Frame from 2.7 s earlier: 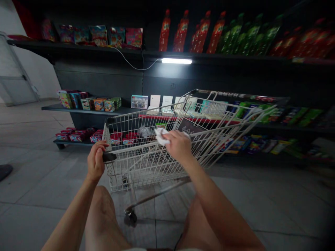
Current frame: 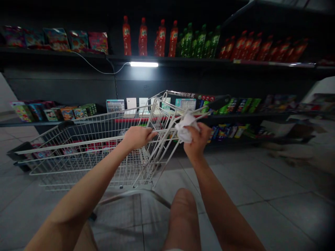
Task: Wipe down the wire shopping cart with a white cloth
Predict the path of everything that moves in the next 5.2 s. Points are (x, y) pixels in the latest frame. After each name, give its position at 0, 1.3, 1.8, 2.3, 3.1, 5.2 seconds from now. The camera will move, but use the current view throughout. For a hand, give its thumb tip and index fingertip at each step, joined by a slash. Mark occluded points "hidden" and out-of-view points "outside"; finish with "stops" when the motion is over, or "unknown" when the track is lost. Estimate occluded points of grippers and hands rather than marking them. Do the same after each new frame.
wire shopping cart: (123, 148) (110, 148) (106, 149) (103, 152) (89, 159) (82, 164)
white cloth: (186, 128) (129, 190) (160, 187) (162, 164) (172, 144) hidden
left hand: (157, 133)/(149, 137) (139, 136)/(131, 140) (139, 137)/(131, 140) (133, 141)/(125, 145) (142, 139)/(134, 149) (129, 152)/(121, 163)
right hand: (186, 131)/(182, 126) (129, 193)/(127, 194) (166, 186)/(161, 182) (161, 158)/(162, 151) (177, 135)/(177, 131) unknown

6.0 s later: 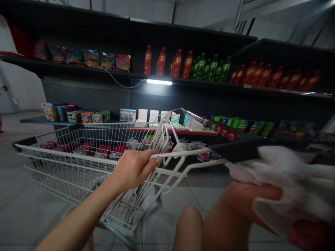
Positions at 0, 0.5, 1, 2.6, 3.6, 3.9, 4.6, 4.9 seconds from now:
wire shopping cart: (116, 162) (118, 161) (120, 161) (115, 167) (122, 163) (125, 163) (136, 164) (135, 165)
white cloth: (172, 169) (183, 162) (136, 208) hidden (170, 141) (174, 141) (169, 136) (165, 136)
left hand: (158, 159)/(147, 168) (158, 158)/(148, 165) (159, 153)/(150, 162) (152, 167)/(143, 176) (157, 171)/(150, 179) (161, 170)/(153, 177) (156, 163)/(145, 167) (145, 162)/(136, 168)

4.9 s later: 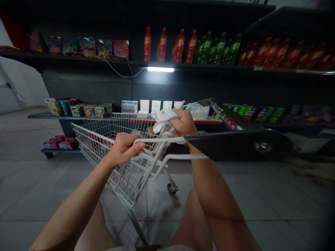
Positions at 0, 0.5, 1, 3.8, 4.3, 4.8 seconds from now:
wire shopping cart: (136, 150) (140, 151) (153, 156) hidden (165, 155) (169, 154)
white cloth: (165, 122) (172, 119) (241, 120) hidden hidden (145, 137)
left hand: (145, 145)/(138, 152) (130, 138)/(131, 150) (186, 157)/(179, 140) unknown
right hand: (167, 118)/(165, 122) (174, 120)/(173, 124) (251, 132)/(218, 128) unknown

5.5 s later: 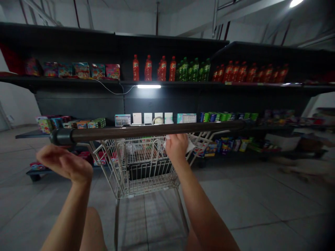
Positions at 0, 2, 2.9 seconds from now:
wire shopping cart: (149, 160) (138, 157) (139, 158)
white cloth: (181, 145) (129, 176) (134, 148)
left hand: (78, 167)/(77, 163) (129, 135)/(127, 134) (123, 138)/(126, 136)
right hand: (171, 137)/(166, 130) (126, 175)/(123, 172) (134, 154)/(133, 154)

